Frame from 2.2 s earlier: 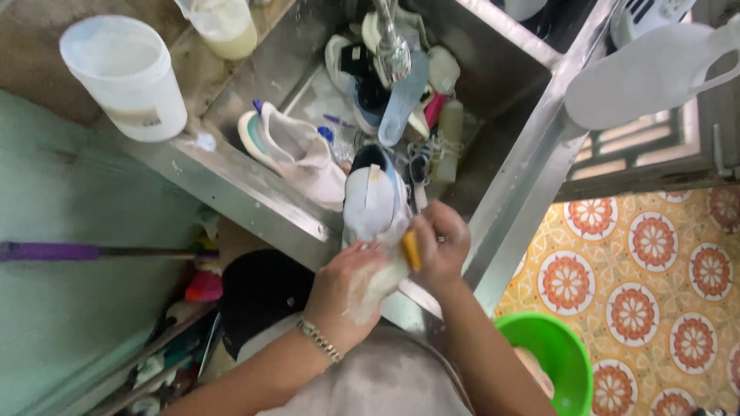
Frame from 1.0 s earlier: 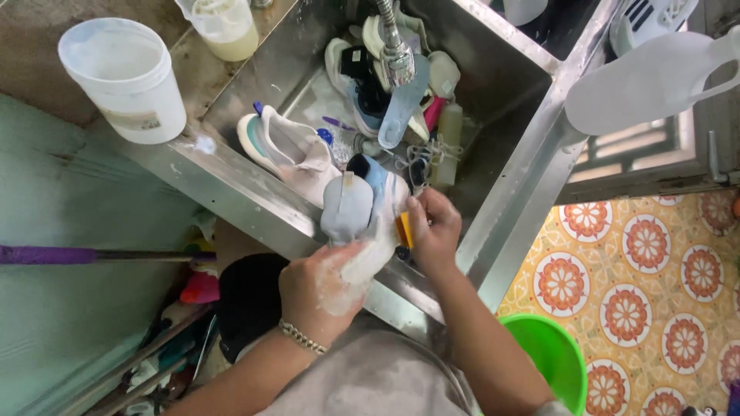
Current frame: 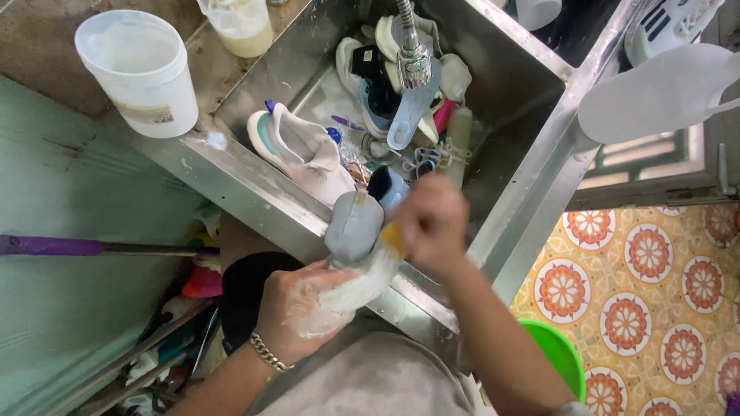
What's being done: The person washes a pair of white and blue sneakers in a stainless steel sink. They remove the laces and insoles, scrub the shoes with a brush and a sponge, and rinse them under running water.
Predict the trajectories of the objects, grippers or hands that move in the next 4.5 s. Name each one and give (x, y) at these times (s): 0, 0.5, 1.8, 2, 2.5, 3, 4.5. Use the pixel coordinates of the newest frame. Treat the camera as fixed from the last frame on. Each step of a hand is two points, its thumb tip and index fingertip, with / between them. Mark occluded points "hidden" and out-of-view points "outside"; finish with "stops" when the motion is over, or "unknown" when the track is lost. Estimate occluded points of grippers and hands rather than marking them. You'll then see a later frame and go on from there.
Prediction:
white and blue sneaker: (361, 245) (356, 239) (364, 243) (357, 241) (362, 236) (353, 239) (388, 138)
orange scrub brush: (392, 238) (406, 226) (409, 207) (389, 246) (428, 199) (374, 267) (452, 133)
left hand: (351, 310)/(356, 271) (337, 303)/(335, 265) (336, 311)/(339, 272) (337, 312)/(339, 273) (332, 305)/(333, 267) (331, 310)/(335, 272) outside
right hand: (402, 204)/(409, 217) (412, 201)/(413, 218) (415, 190)/(416, 207) (409, 204)/(412, 222) (426, 176)/(424, 197) (388, 214)/(388, 231) (408, 123)/(433, 120)

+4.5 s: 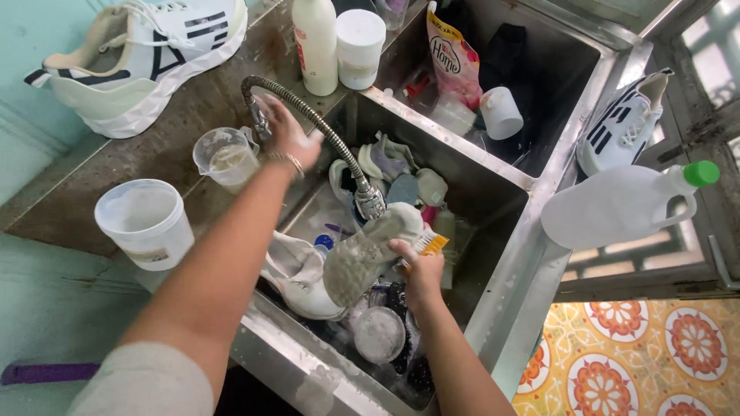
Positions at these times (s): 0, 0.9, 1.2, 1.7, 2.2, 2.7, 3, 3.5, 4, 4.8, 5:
white and blue sneaker: (370, 252) (389, 242) (418, 230) (393, 244) (382, 277) (388, 268) (399, 261) (379, 292) (362, 304) (369, 342) (366, 342)
orange scrub brush: (429, 245) (451, 238) (477, 239) (455, 234) (404, 237) (428, 234) (446, 250) (426, 290) (411, 309) (386, 344) (395, 345)
left hand: (321, 139)/(272, 98) (351, 236)/(354, 251) (359, 239)/(368, 244) (359, 242)/(361, 259) (352, 213)/(349, 222) (285, 145)/(278, 132) (299, 158)/(286, 119) (381, 363)/(359, 321) (345, 400)/(337, 338) outside/(356, 375) outside/(345, 392)
right hand: (385, 240)/(412, 232) (426, 222)/(430, 217) (464, 216)/(466, 218) (422, 221)/(445, 233) (381, 272)/(394, 240) (396, 240)/(403, 248) (417, 242)/(408, 246) (407, 266)/(396, 279) (367, 354)/(372, 338) (402, 320)/(402, 332) (399, 323)/(404, 341)

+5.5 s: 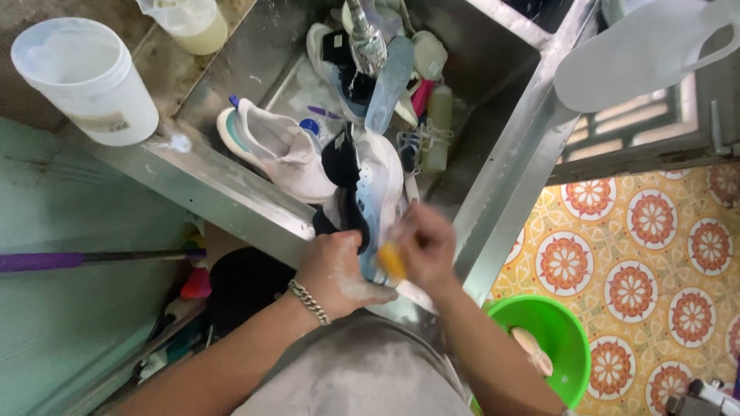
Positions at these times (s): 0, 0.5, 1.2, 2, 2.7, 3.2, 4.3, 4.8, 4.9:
white and blue sneaker: (370, 206) (367, 203) (370, 211) (367, 260) (362, 273) (361, 274) (345, 280) (347, 265) (342, 267)
orange scrub brush: (391, 261) (377, 294) (414, 251) (416, 233) (411, 253) (399, 266) (364, 273) (423, 203) (398, 241)
left hand: (389, 294)/(355, 269) (388, 283)/(358, 267) (393, 293)/(357, 273) (386, 341)/(332, 293) (359, 292)/(307, 293) (360, 300)/(315, 303) (350, 296)/(348, 288) (333, 286)/(317, 248) (330, 285)/(329, 267)
right hand: (391, 224)/(407, 246) (396, 236)/(406, 264) (416, 230)/(417, 251) (420, 204)/(431, 225) (415, 226)/(424, 246) (398, 229)/(423, 251) (392, 223)/(397, 241) (422, 181)/(438, 205) (403, 201)/(418, 223)

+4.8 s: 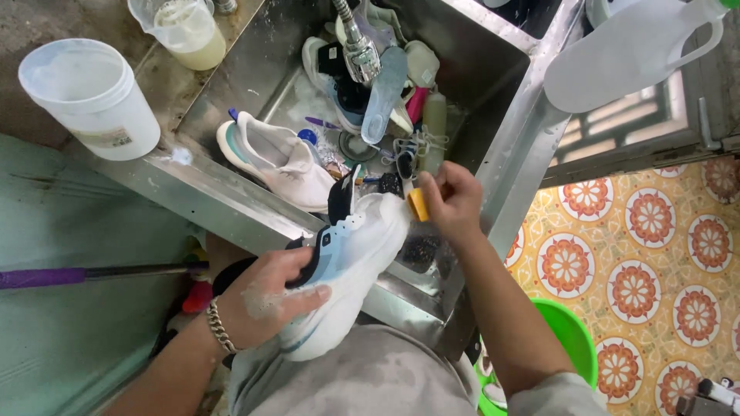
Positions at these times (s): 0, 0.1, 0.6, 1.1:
white and blue sneaker: (345, 268) (339, 270) (336, 266) (354, 217)
orange scrub brush: (417, 205) (394, 242) (407, 195) (442, 172)
left hand: (330, 289)/(314, 252) (328, 288)/(326, 271) (316, 284)/(269, 279) (318, 289)/(356, 261)
right hand: (415, 182)/(433, 206) (397, 203)/(413, 224) (398, 172)/(413, 191) (453, 164)/(427, 158)

